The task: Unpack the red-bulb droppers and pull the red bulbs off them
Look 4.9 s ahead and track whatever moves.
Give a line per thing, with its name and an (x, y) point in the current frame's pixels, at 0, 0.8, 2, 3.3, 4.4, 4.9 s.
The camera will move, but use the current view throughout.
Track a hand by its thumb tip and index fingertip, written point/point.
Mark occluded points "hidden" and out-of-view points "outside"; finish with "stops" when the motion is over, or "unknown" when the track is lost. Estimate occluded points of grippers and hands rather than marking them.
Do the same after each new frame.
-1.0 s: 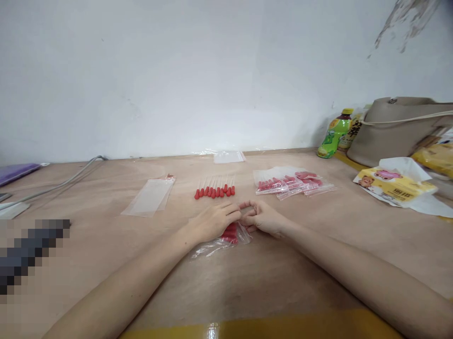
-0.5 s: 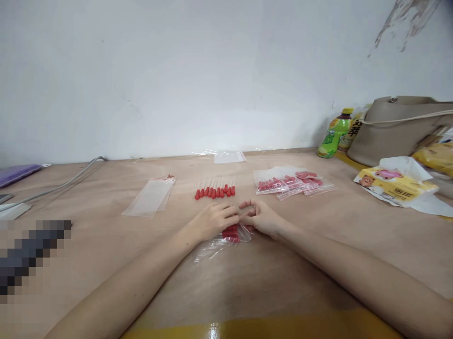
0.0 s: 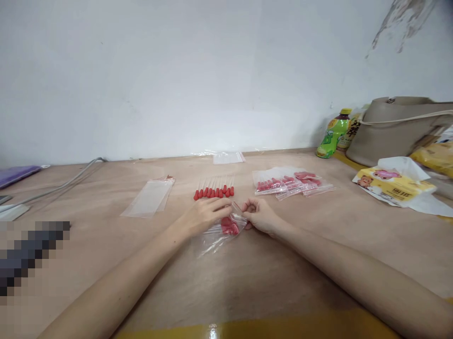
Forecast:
clear zip bag: (220, 234) (224, 222) (223, 224) (223, 219) stops
bunch of red-bulb droppers: (227, 223) (227, 217) (229, 216) (235, 187) (239, 187) (240, 188)
left hand: (225, 211)/(231, 211) (225, 233)/(224, 206) (225, 233)/(223, 210) stops

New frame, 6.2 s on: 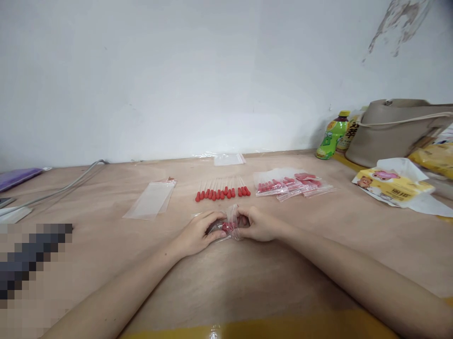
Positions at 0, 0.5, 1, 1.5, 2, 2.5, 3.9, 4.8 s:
clear zip bag: (223, 225) (225, 227) (224, 227) (225, 227) (224, 229) (222, 232) (198, 246) (153, 206)
pair of red-bulb droppers: (226, 227) (228, 226) (230, 223) (236, 222) (248, 221) (256, 201) (246, 189) (246, 189)
left hand: (227, 232)/(228, 220) (228, 239)/(232, 220) (228, 239)/(231, 219) (228, 239)/(230, 218) (226, 241)/(234, 220) (223, 241)/(237, 224) (208, 219)/(199, 212) (156, 189)/(159, 188)
right hand: (235, 236)/(235, 229) (232, 227)/(233, 222) (237, 230)/(236, 225) (241, 229)/(244, 222) (256, 227)/(251, 221) (261, 192)/(258, 191) (263, 196)/(259, 191) (277, 185)/(274, 186)

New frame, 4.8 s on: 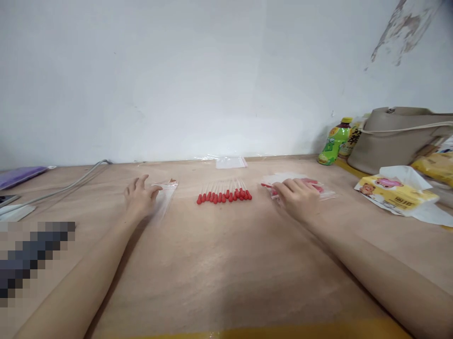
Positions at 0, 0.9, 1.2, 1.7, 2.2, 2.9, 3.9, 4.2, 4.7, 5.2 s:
clear zip bag: (276, 189) (243, 236) (240, 226) (244, 229) (244, 231) (245, 231) (243, 238) (243, 237) (240, 230) (241, 226)
bunch of red-bulb droppers: hidden (238, 228) (234, 219) hidden hidden hidden hidden hidden (234, 223) (235, 221)
pair of red-bulb droppers: hidden (241, 243) (236, 234) (237, 235) (238, 236) (237, 235) (235, 239) (233, 239) (234, 235) (236, 230)
left hand: (158, 190)/(161, 189) (232, 229)/(225, 208) (226, 229)/(217, 204) (229, 228)/(227, 221) (230, 227)/(226, 229) (225, 224)/(226, 231) (221, 226)/(228, 228) (217, 222)/(217, 231) (213, 225)/(219, 225) (229, 233)/(232, 216)
right hand: (279, 189)/(276, 190) (237, 236)/(234, 220) (232, 225)/(234, 215) (225, 217)/(218, 222) (223, 221)/(221, 224) (227, 217)/(224, 222) (225, 223)/(219, 226) (227, 222)/(221, 225) (245, 237)/(245, 223) (250, 227)/(248, 217)

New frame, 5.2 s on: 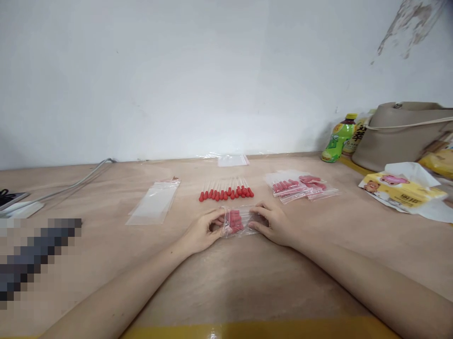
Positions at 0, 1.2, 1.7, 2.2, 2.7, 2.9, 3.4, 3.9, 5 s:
bunch of red-bulb droppers: (236, 218) (229, 219) (222, 218) (169, 177) (194, 191) (194, 193) (195, 197) (200, 194) (200, 194)
pair of red-bulb droppers: (238, 227) (237, 224) (236, 221) (235, 219) (235, 219) (236, 220) (235, 219) (233, 221) (205, 198)
left hand: (231, 230)/(234, 213) (226, 223)/(233, 220) (223, 224)/(228, 215) (173, 181)/(171, 179) (202, 194)/(196, 189) (202, 195)/(194, 190) (194, 191)/(191, 193) (224, 223)/(227, 220) (202, 199)/(198, 196)

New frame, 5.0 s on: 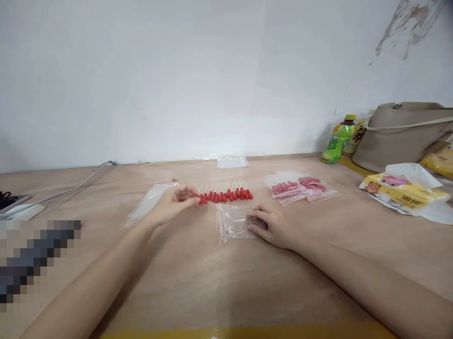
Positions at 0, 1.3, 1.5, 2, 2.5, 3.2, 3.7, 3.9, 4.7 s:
clear zip bag: (239, 223) (239, 224) (239, 223) (239, 223) (239, 224) (237, 227) (236, 229) (238, 228) (162, 195)
pair of red-bulb droppers: (203, 201) (188, 196) (189, 195) (182, 194) (187, 199) stops
left hand: (200, 201)/(197, 199) (194, 200)/(190, 195) (194, 199)/(190, 193) (185, 195)/(180, 192) (189, 189)/(189, 186) (225, 231)/(232, 211) (223, 228)/(226, 212) (227, 231)/(223, 212) (158, 193)/(149, 191)
right hand: (251, 227)/(246, 218) (251, 227)/(246, 220) (251, 227)/(246, 219) (251, 227)/(246, 219) (251, 227)/(247, 220) (250, 232)/(241, 219) (253, 235)/(245, 218) (260, 212)/(257, 207) (282, 193)/(280, 196)

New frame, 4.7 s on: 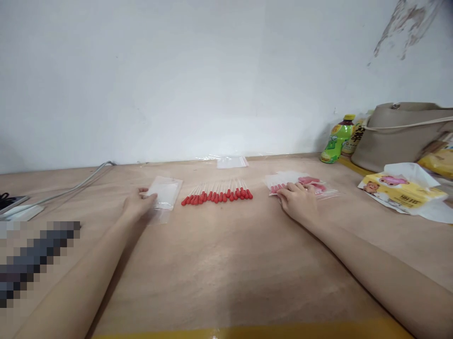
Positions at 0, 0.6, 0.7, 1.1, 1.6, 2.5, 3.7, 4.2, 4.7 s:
clear zip bag: (281, 185) (266, 227) (262, 231) (245, 229) (245, 230) (243, 231) (242, 226) stops
bunch of red-bulb droppers: (279, 188) (255, 230) (257, 240) (235, 231) (238, 235) (235, 229) (235, 225) (234, 226) (228, 224)
left hand: (158, 193)/(150, 191) (232, 229)/(227, 231) (244, 248)/(236, 240) (227, 223)/(226, 233) (225, 222)/(227, 230) (220, 223)/(214, 230) (235, 234)/(236, 225) (236, 235)/(240, 225) (223, 228)/(235, 216)
right hand: (282, 193)/(280, 196) (248, 230)/(258, 242) (243, 233)/(250, 243) (228, 220)/(229, 226) (221, 217)/(234, 230) (227, 208)/(236, 219) (253, 227)/(254, 221) stops

